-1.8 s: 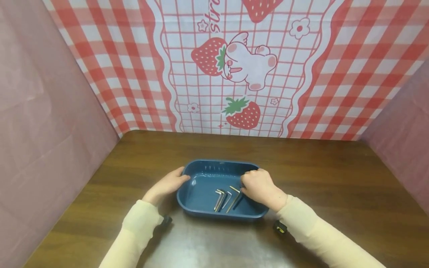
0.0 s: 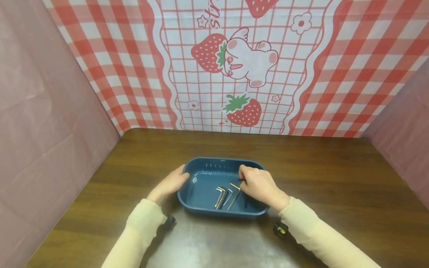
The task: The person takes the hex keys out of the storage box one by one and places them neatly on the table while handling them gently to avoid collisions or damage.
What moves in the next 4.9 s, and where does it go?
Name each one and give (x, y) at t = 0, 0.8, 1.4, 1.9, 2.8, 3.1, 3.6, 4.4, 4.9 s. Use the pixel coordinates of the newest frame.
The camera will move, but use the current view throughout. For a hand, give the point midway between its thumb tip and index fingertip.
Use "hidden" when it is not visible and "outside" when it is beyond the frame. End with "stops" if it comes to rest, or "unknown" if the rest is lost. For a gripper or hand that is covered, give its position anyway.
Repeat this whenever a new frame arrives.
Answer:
large black hex key: (247, 195) (246, 186) (256, 178) (265, 172) (280, 175) (282, 177) (284, 183) (282, 193) (282, 196)
right hand: (248, 179) (245, 172) (252, 164) (261, 159) (276, 159) (279, 161) (282, 167) (280, 176) (277, 180)

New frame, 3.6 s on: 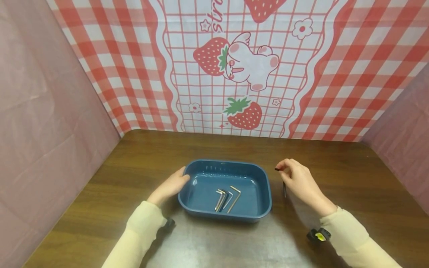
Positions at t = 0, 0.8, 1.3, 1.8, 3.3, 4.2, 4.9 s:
large black hex key: (284, 185) (282, 198) (282, 200) (281, 200) (279, 201) hidden (279, 203)
right hand: (282, 169) (280, 179) (278, 183) (276, 185) (277, 188) unknown

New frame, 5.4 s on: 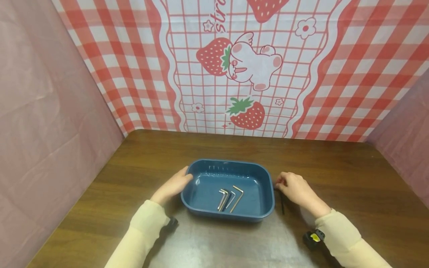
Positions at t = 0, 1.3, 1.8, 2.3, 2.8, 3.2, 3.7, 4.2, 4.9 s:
right hand: (280, 183) (272, 171) (260, 173) (251, 177) (244, 184) (243, 187) stops

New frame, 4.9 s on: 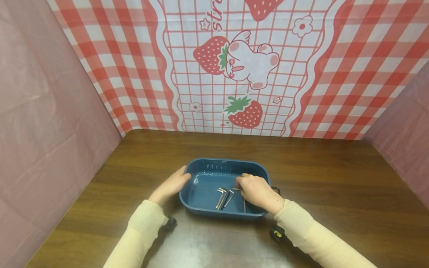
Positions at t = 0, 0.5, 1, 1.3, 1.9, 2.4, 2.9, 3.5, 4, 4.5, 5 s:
long brass-toned hex key: (244, 201) (245, 202) (248, 203) (248, 202) (246, 201) (244, 191) (243, 187) (245, 188) (245, 187) (250, 184) (257, 183)
right hand: (244, 187) (244, 187) (246, 188) (245, 188) (242, 184) (242, 180) (241, 178) (240, 176) (241, 174) (245, 169) (251, 164)

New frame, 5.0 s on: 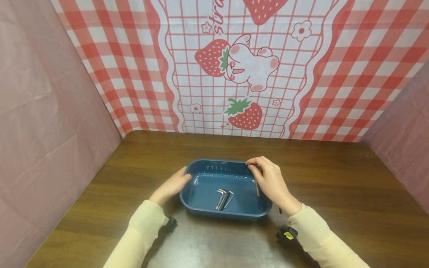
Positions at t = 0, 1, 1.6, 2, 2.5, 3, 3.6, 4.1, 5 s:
long brass-toned hex key: (257, 183) (269, 179) (285, 175) (293, 177) (293, 182) (290, 188) (289, 194) (286, 196) (284, 196)
right hand: (251, 165) (267, 160) (284, 153) (288, 160) (289, 168) (287, 175) (286, 179) (282, 182) (282, 184)

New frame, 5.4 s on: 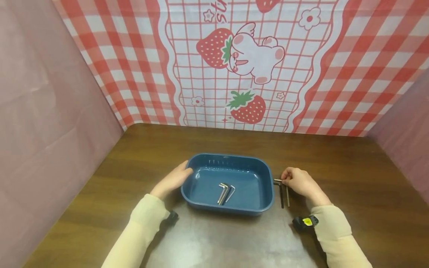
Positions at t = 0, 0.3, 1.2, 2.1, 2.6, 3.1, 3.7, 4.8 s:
right hand: (285, 181) (286, 182) (256, 164) (235, 185) (235, 187) (238, 186) (238, 185) (237, 182)

